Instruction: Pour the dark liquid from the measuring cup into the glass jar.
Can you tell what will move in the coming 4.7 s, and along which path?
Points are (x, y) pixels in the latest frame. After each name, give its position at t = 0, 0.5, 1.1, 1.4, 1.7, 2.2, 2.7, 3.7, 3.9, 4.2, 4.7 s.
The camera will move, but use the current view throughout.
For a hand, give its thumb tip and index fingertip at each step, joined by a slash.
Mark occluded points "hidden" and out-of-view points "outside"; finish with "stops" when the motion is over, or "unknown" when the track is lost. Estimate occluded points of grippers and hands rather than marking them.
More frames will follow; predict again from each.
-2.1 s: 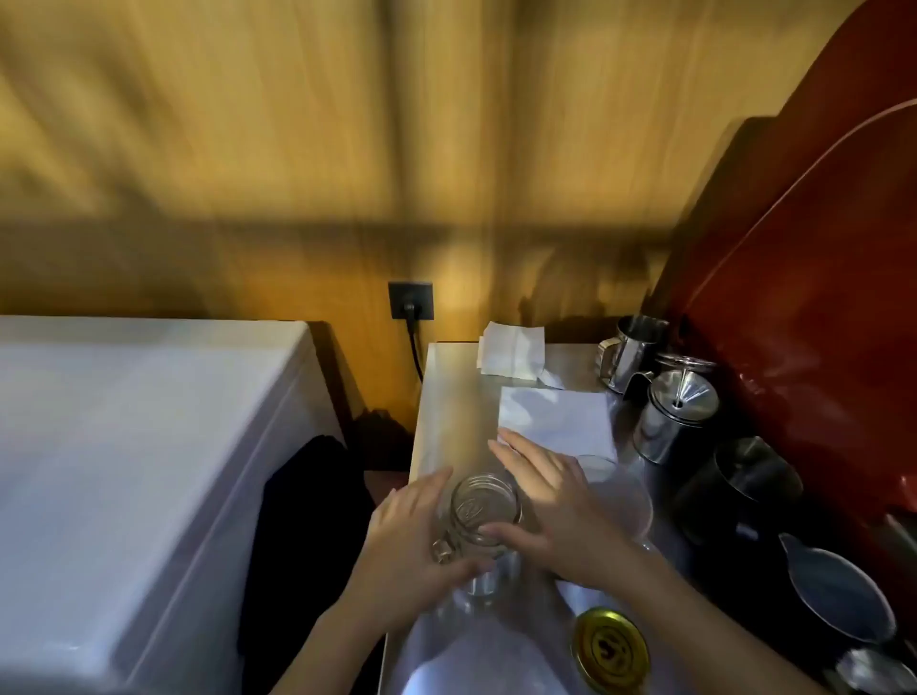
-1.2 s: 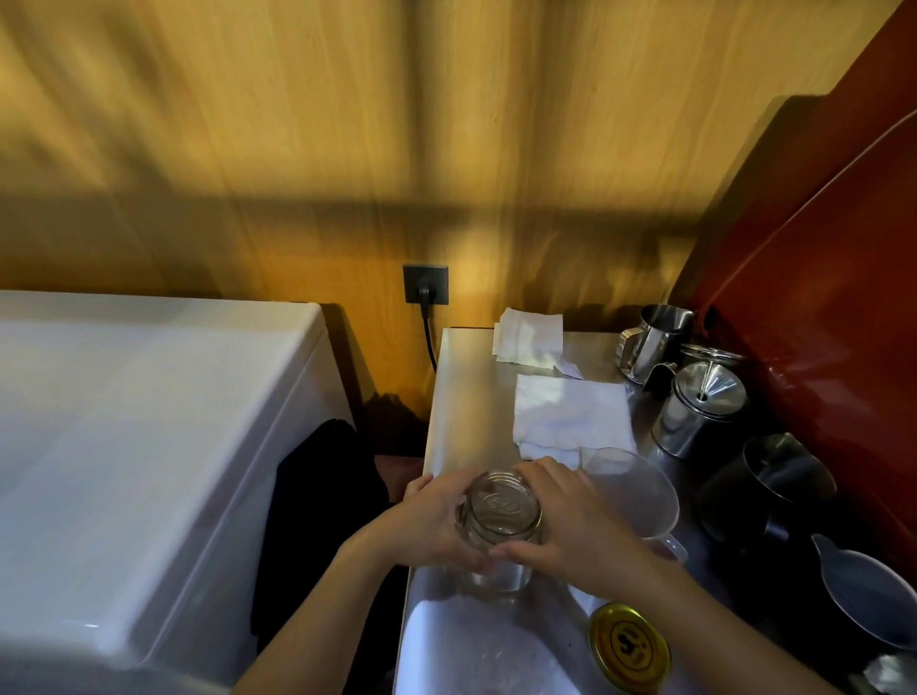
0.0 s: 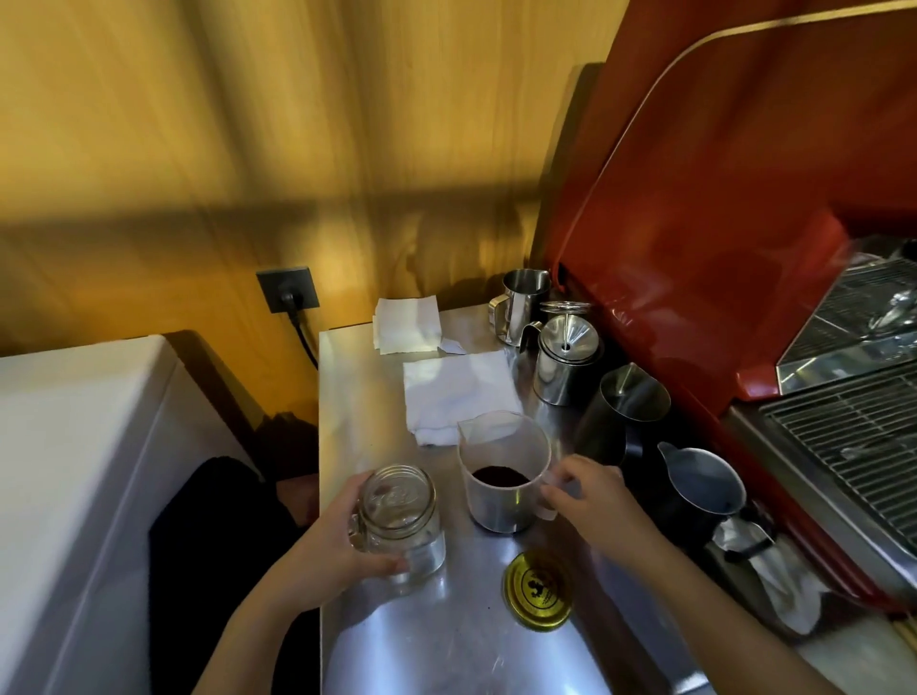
clear plastic measuring cup: (504, 471) (481, 445) (468, 429) (437, 432) (410, 433) (392, 440) (363, 438) (341, 460) stops
left hand: (415, 572)/(400, 478) (418, 568)/(399, 476) (420, 563)/(395, 471) (422, 560)/(396, 470) (424, 556)/(396, 467) (362, 510)/(370, 514) (361, 523)/(376, 524) stops
right hand: (539, 484)/(555, 498) (533, 432)/(538, 445) (496, 376)/(527, 397) (454, 377)/(497, 384) (426, 387)/(462, 382) (406, 394)/(445, 386) (387, 409)/(425, 392) (372, 442)/(386, 420) stops

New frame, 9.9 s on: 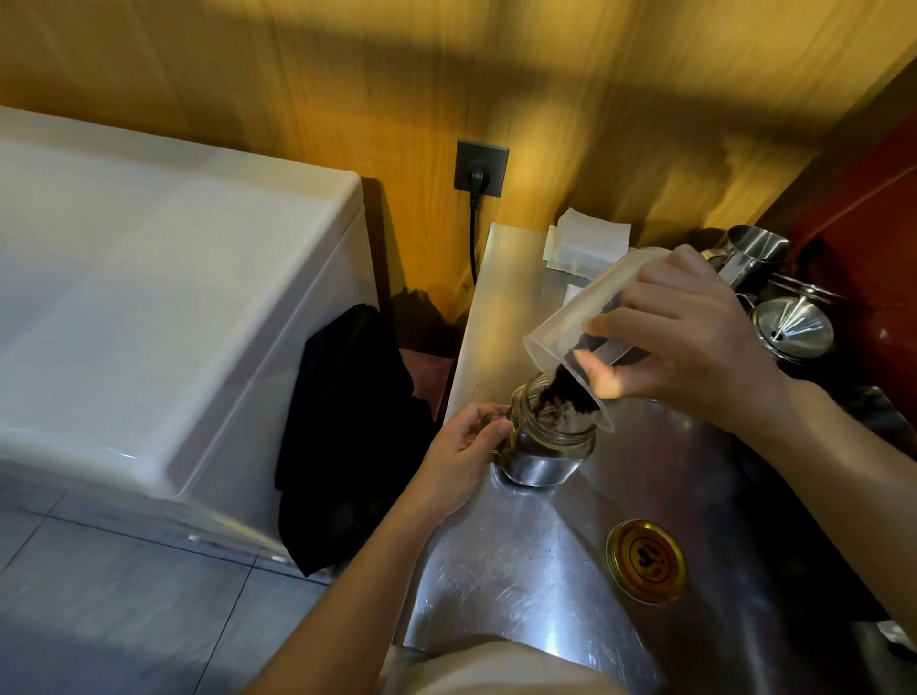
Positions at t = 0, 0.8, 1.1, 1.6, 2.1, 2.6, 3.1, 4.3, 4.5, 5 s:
clear plastic measuring cup: (602, 331) (597, 333) (596, 334) (597, 328) (594, 328) (586, 327) (581, 337) (604, 351) (621, 348) (688, 352)
right hand: (574, 329)/(602, 328) (572, 332)/(602, 335) (568, 334)/(599, 339) (571, 334)/(600, 337) (570, 352)/(598, 344) (567, 358)/(593, 348) (564, 383)/(584, 364) (575, 394)/(593, 377) (584, 383)/(601, 369) (715, 338)/(722, 372)

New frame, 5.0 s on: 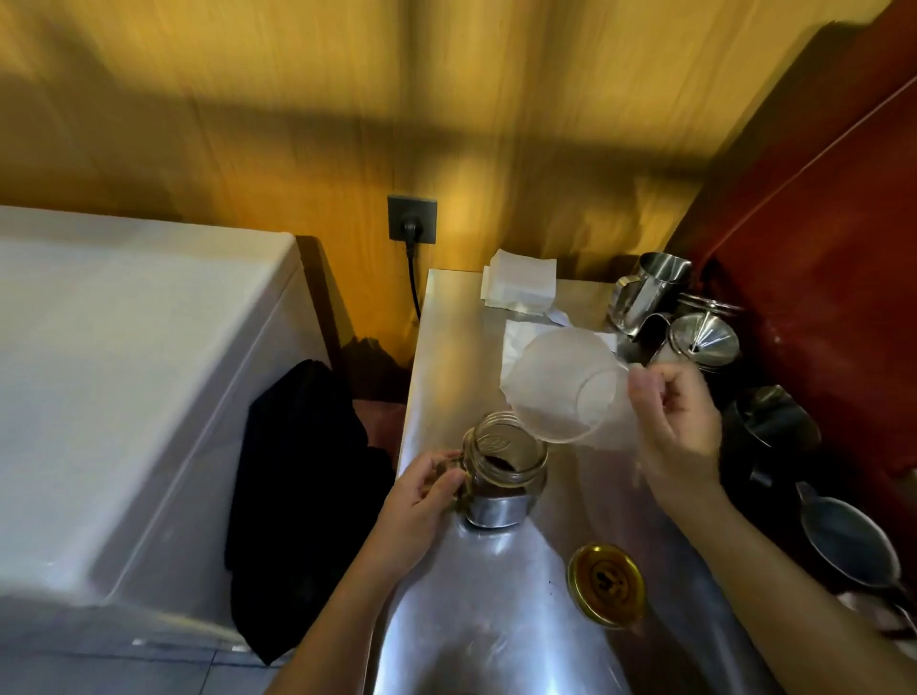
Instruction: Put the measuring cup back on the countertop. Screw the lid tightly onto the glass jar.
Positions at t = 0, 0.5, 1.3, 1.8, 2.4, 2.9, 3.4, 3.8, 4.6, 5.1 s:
glass mason jar with handle: (502, 471) (501, 471) (497, 469) (497, 469) (494, 483) (495, 483) (498, 487) (499, 489) (508, 492) (505, 495)
clear plastic measuring cup: (576, 390) (611, 435) (630, 427) stops
gold metal jar lid: (606, 585) (606, 585) (612, 579) (606, 551) (519, 434) (512, 440) (512, 440) (512, 442) (517, 447) (515, 451)
left hand: (460, 467)/(474, 462) (458, 475)/(473, 466) (453, 470)/(469, 461) (453, 471)/(466, 464) (456, 474)/(470, 465) (464, 469)/(478, 462) (463, 465)/(480, 453) (474, 465)/(477, 456) (546, 495)/(523, 413) (539, 496)/(512, 421)
right hand: (624, 364)/(635, 394) (668, 431)/(654, 443) (588, 586)/(617, 529) (565, 579)/(595, 507) (490, 468)/(511, 399) (491, 471)/(489, 407) (499, 475)/(475, 410) (513, 481)/(464, 412) (538, 467)/(465, 426) (515, 484)/(473, 423)

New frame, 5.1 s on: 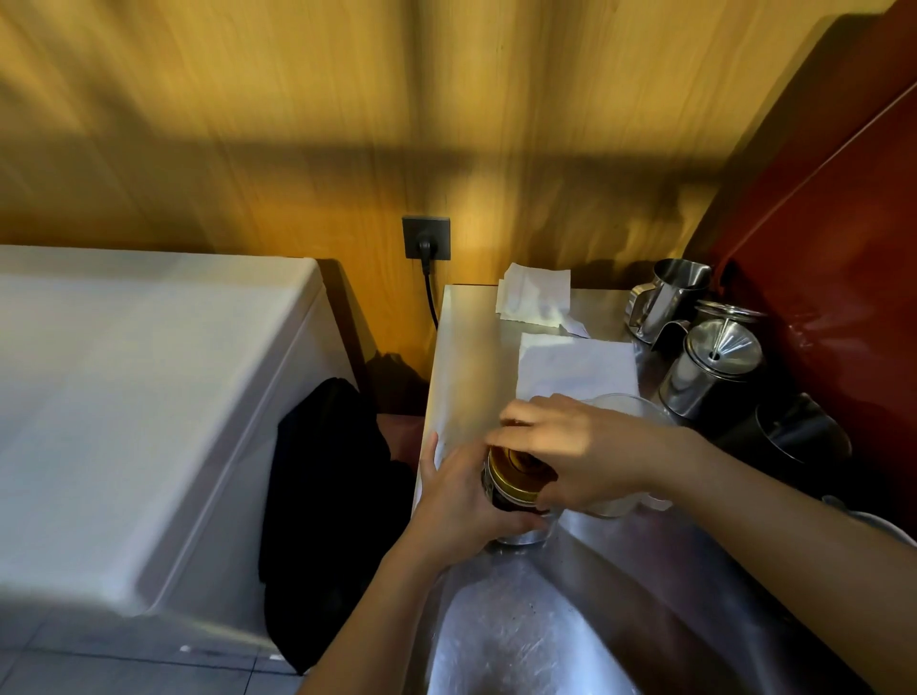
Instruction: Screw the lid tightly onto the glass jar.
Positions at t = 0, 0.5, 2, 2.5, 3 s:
glass mason jar with handle: (517, 512) (521, 515) (526, 514) (530, 519) (539, 529)
left hand: (551, 512)/(523, 437) (553, 512)/(520, 438) (557, 515)/(529, 444) (554, 521)/(532, 446) (561, 521)/(534, 462)
right hand: (525, 500)/(483, 440) (533, 497)/(491, 447) (507, 498)/(503, 434) (515, 507)/(493, 445) (506, 499)/(521, 452)

